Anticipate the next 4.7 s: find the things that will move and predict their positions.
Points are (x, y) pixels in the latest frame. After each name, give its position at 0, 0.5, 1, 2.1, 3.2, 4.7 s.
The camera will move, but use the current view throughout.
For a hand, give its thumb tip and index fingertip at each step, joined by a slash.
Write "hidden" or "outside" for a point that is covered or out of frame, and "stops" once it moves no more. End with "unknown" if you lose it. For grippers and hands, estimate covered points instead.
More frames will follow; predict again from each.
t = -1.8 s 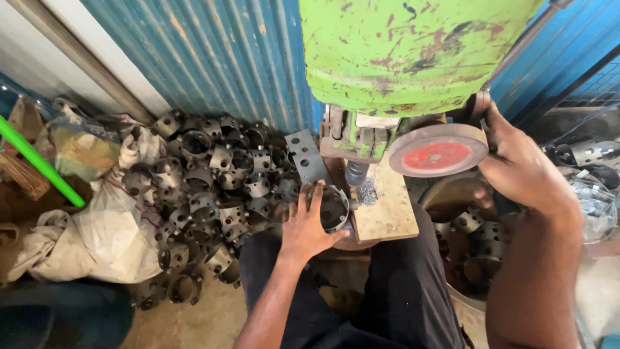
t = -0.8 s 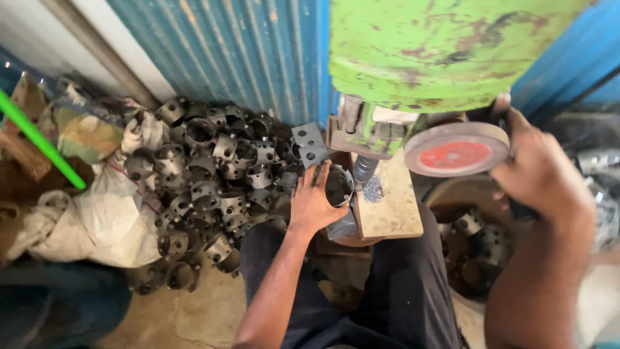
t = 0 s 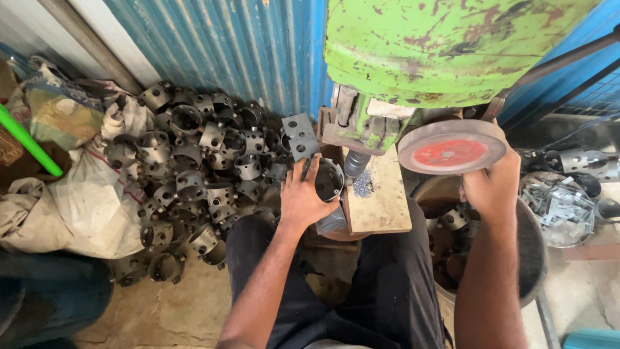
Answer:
right hand: (467, 149)/(459, 134) (467, 146)/(462, 133) (469, 145)/(460, 129) (458, 157)/(454, 141) (475, 160)/(470, 128) (489, 155)/(483, 147)

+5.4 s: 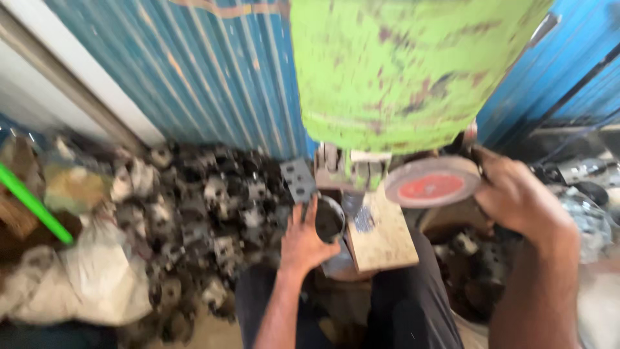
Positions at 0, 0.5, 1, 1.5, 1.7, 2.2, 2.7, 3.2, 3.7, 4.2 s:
left hand: (335, 246)/(313, 192) (336, 248)/(313, 194) (336, 246)/(313, 195) (336, 243)/(313, 193) (336, 242)/(310, 193) (337, 241)/(306, 194) (338, 240)/(307, 195) (338, 241)/(310, 195) (338, 243)/(312, 196) (344, 245)/(302, 205)
right hand: (485, 178)/(479, 161) (472, 179)/(462, 166) (469, 182)/(456, 165) (457, 181)/(446, 176) (459, 182)/(445, 180) (460, 183)/(445, 178) (459, 181)/(445, 179) (460, 183)/(445, 179) (454, 179)/(442, 178) (478, 178)/(468, 171)

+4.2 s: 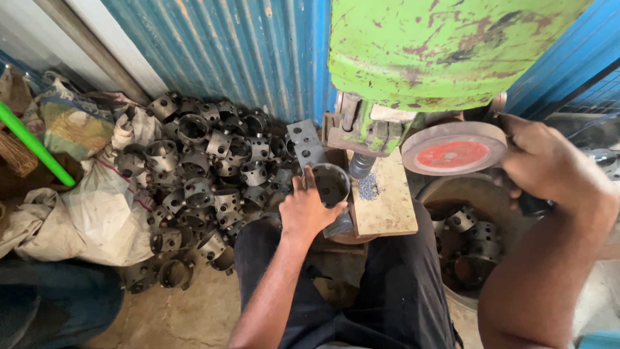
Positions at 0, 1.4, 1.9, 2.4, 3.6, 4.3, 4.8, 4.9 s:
left hand: (345, 207)/(307, 165) (339, 204)/(320, 156) stops
right hand: (494, 149)/(485, 142) (501, 158)/(486, 150) (470, 152)/(457, 148) (507, 157)/(486, 138) (478, 155)/(468, 146) (479, 158)/(466, 145) (470, 155)/(461, 139) (470, 155)/(463, 138)

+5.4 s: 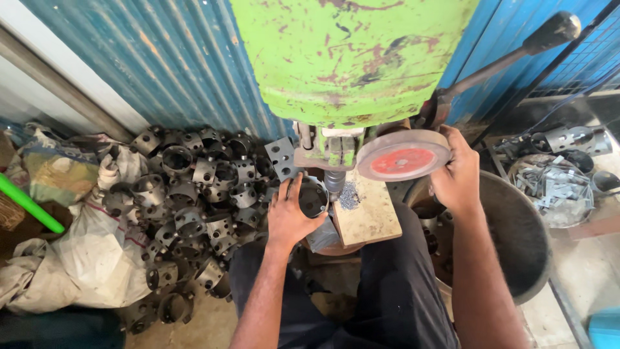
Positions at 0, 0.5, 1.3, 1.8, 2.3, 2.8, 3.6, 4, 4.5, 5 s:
right hand: (433, 154)/(433, 128) (432, 149)/(429, 127) (453, 148)/(446, 134) (456, 144)/(465, 156) (460, 143)/(462, 152) (456, 148)/(454, 151) (436, 154)/(427, 144) (437, 153)/(427, 150) stops

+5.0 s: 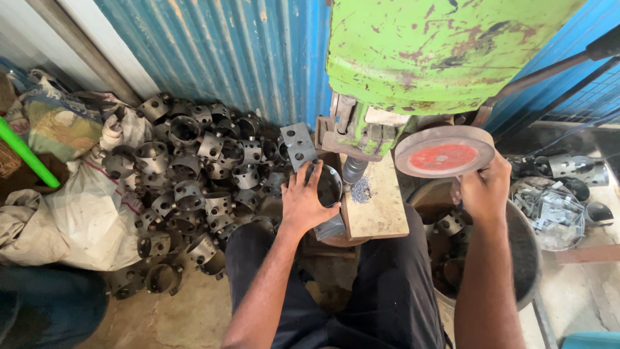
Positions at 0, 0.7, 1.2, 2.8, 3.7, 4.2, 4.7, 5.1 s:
perforated metal ring: (325, 187) (324, 186) (325, 186) (324, 186) (296, 186) hidden hidden hidden
spoked drill press feed handle: (482, 113) (480, 117) (480, 115) (478, 114) (488, 112) (494, 111) (446, 112) (440, 121)
left hand: (336, 207)/(319, 160) (336, 207)/(319, 160) (336, 207)/(319, 159) (335, 208)/(321, 159) (290, 206)/(288, 153) (387, 237)/(386, 190) (491, 255)/(469, 188) (476, 250)/(472, 216)

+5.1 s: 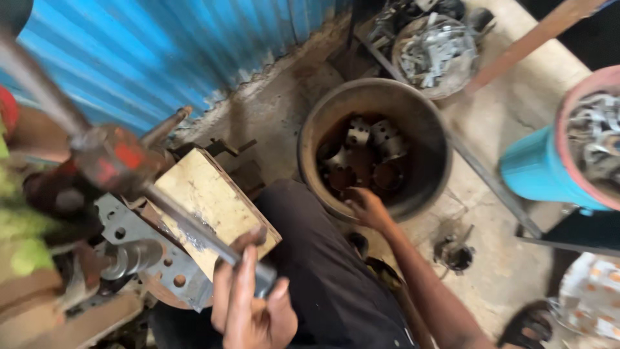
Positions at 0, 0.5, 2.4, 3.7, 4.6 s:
perforated metal ring: (340, 180) (345, 157) (155, 269) (156, 266) (157, 261)
spoked drill press feed handle: (111, 160) (109, 167) hidden (199, 62) (220, 52)
left hand: (280, 273)/(247, 242) (325, 292)/(283, 262) outside/(117, 320) (177, 309)/(84, 283) (173, 297)/(85, 272)
right hand: (337, 196)/(336, 180) (337, 177)/(332, 157) (181, 236)/(199, 231) (179, 234)/(142, 140) (172, 202)/(154, 81)

